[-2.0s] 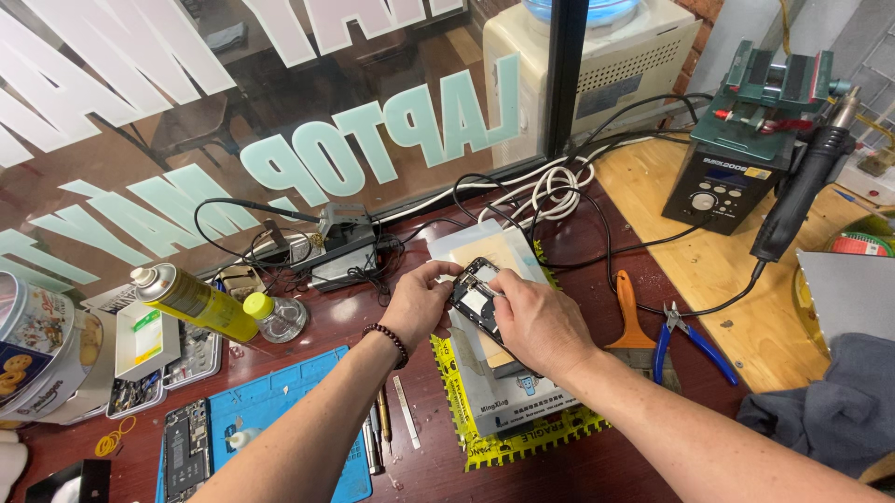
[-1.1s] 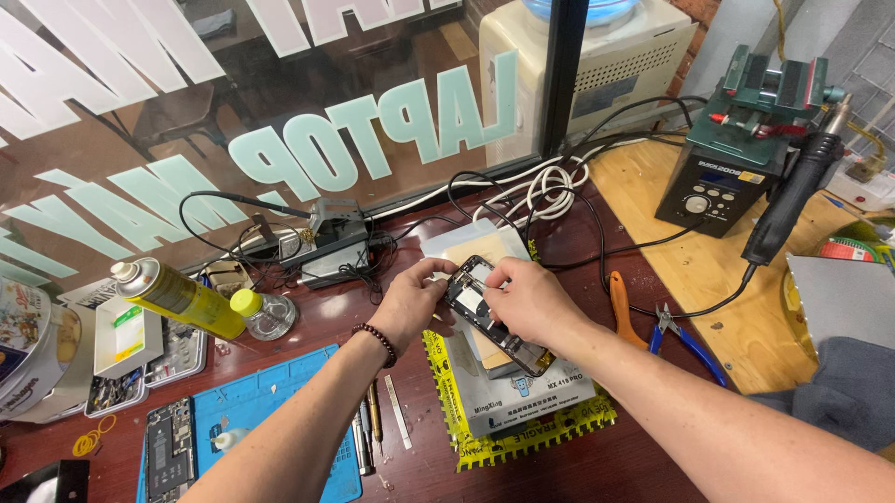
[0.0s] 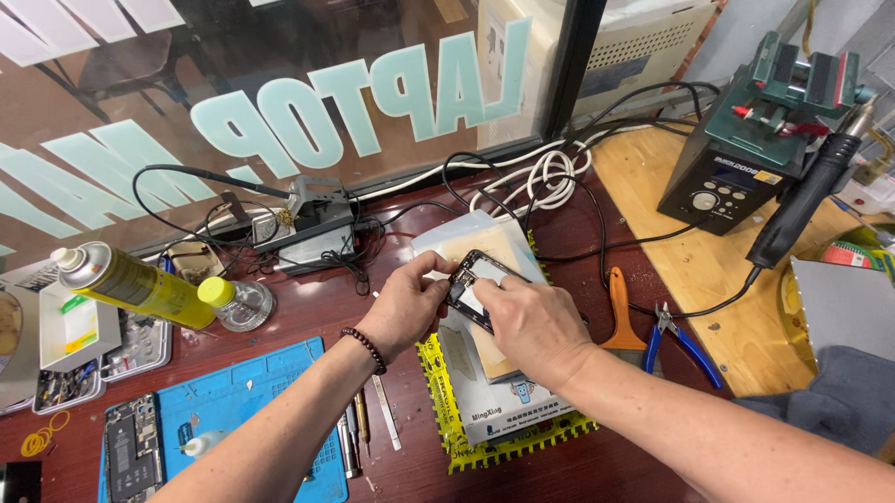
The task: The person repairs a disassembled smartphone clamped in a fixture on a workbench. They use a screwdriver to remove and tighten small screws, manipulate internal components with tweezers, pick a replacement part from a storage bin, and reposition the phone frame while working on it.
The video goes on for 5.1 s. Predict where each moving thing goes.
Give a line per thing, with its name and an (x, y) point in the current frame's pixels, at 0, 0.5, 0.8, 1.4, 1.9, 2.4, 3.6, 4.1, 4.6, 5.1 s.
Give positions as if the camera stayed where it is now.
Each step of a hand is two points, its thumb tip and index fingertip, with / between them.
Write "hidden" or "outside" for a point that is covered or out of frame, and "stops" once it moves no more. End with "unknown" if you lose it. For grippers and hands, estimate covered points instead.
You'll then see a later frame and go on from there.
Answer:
black smartphone frame: (487, 300) (504, 312) (501, 315) (492, 313) (478, 301) (498, 311) (502, 311) (480, 300) (486, 305) (495, 308)
right hand: (494, 299)/(496, 302) (492, 278)/(482, 276) (484, 281)/(478, 279) (488, 276)/(490, 274) (485, 276)/(489, 278) (486, 272)/(492, 278) (492, 266)/(493, 271) (486, 278)/(487, 277) (490, 267)/(496, 270) (490, 271)/(497, 272)

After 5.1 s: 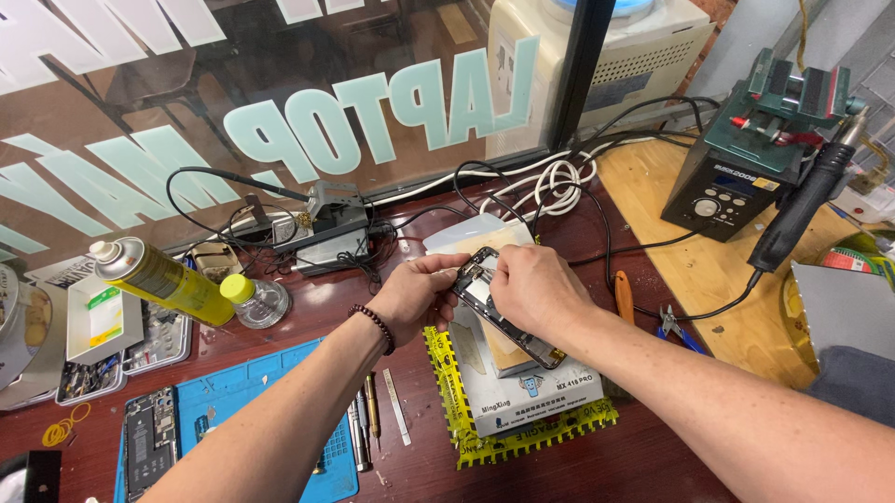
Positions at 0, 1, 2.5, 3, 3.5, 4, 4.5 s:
tiny black phone component: hidden hidden hidden hidden hidden (466, 265) (441, 261)
left hand: (453, 274)/(471, 264) (454, 274)/(470, 263) (448, 262)/(457, 246) (447, 264)/(458, 247) (460, 271)/(469, 256) (456, 276)/(460, 268) (410, 297)/(413, 296)
right hand: (498, 274)/(505, 276) (503, 278)/(508, 270) (502, 263)/(497, 277) (502, 284)/(495, 274) (504, 300)/(502, 288) (501, 304)/(499, 293) (508, 297)/(505, 290)

